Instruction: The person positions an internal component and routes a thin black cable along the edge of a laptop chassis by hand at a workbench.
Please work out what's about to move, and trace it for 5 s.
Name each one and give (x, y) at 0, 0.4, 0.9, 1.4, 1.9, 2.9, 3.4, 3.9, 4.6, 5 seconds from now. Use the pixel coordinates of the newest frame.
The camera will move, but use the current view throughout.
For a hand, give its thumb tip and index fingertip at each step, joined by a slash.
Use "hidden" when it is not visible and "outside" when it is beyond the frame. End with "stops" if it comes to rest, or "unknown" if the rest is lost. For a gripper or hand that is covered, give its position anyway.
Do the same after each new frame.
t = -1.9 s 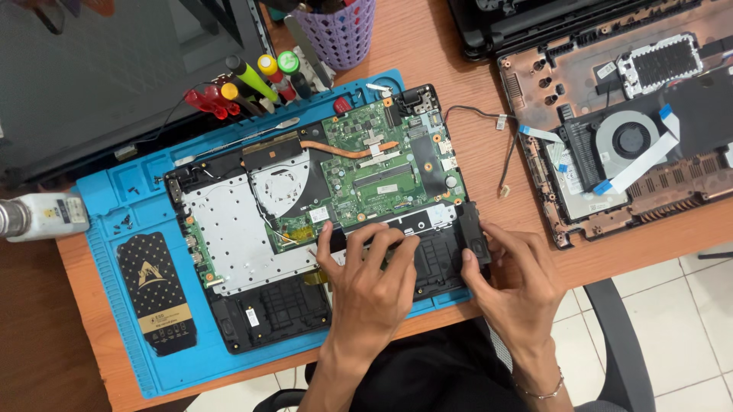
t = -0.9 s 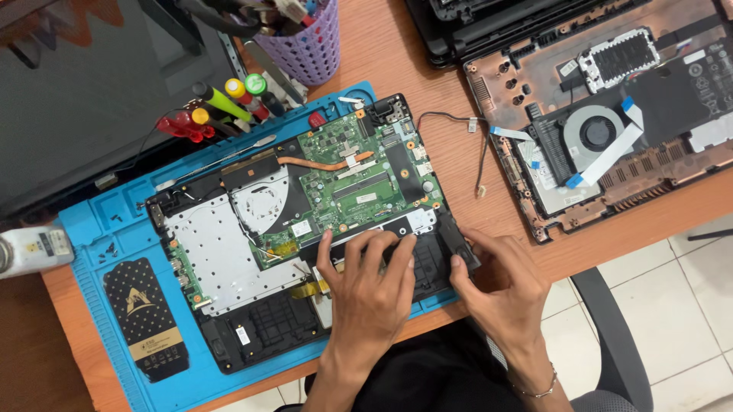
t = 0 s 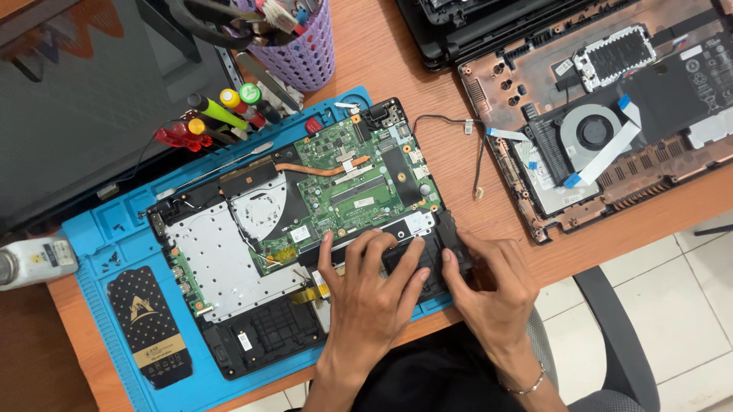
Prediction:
thin black cable: hidden hidden hidden hidden hidden (418, 233) (389, 245) (361, 259) (372, 254) (382, 252)
left hand: (425, 272)/(420, 243) (419, 268)/(417, 243) (417, 267)/(416, 241) (418, 266)/(416, 241) (418, 269)/(418, 239) (403, 272)/(402, 245) (339, 281)/(339, 261) (346, 295)/(327, 272) (357, 279)/(343, 264) (351, 271)/(354, 272)
right hand: (449, 252)/(464, 231) (449, 250)/(465, 231) (445, 253)/(459, 233) (444, 252)/(455, 233) (442, 251)/(453, 234) (450, 270)/(448, 232) (429, 254)/(426, 228) (396, 255)/(392, 245) (406, 263)/(396, 242) (414, 253)/(404, 241)

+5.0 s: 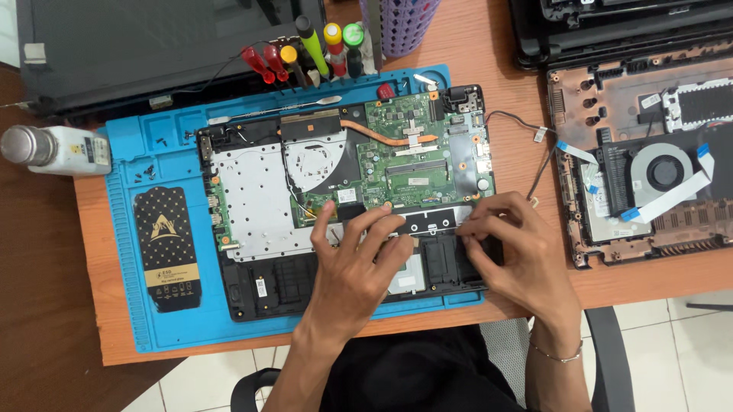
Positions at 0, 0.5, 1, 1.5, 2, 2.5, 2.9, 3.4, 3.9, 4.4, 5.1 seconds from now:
thin black cable: (436, 233) (419, 236) (414, 235) (415, 235) (411, 234) (414, 231) (413, 233) (414, 232) (411, 231) (419, 233) (432, 232)
left hand: (399, 245)/(406, 246) (397, 253)/(403, 255) (380, 253)/(398, 248) (390, 246)/(400, 247) (394, 253)/(403, 251) (391, 256)/(401, 239) (389, 257)/(401, 239) (390, 257)/(403, 240) (392, 256)/(403, 239) (393, 258)/(404, 240) (403, 253)/(401, 241)
right hand: (467, 243)/(462, 228) (436, 246)/(435, 230) (429, 232)/(438, 227) (429, 233)/(437, 227) (423, 235)/(430, 228) (429, 234)/(431, 225) (428, 230)/(433, 225) (428, 229)/(432, 222) (423, 234)/(427, 225) (430, 250)/(433, 225) (475, 260)/(471, 245)

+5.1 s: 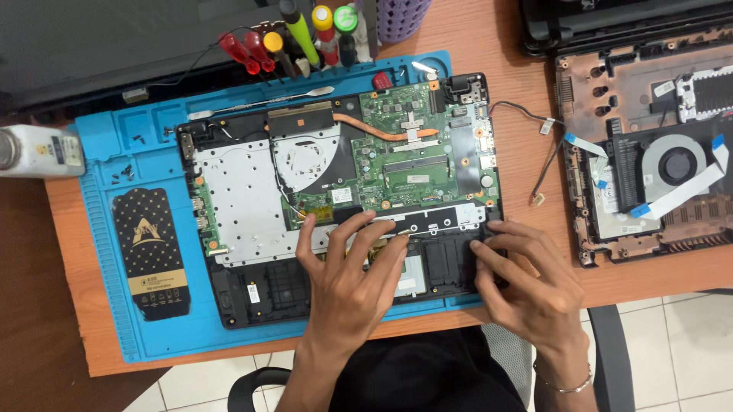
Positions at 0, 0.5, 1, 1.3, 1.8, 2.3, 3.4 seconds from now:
thin black cable: (435, 232) (439, 234) (434, 234) (429, 234) (424, 235) stops
left hand: (405, 254)/(403, 242) (421, 245)/(405, 245) (416, 245)/(410, 241) (410, 253)/(411, 242) (415, 258)/(408, 245) (412, 244)/(403, 246) (410, 248)/(412, 241)
right hand: (479, 261)/(476, 246) (468, 262)/(460, 235) (465, 263)/(456, 232) (461, 266)/(450, 227) (439, 247)/(442, 235) (434, 246)/(437, 234) (439, 265)/(429, 236)

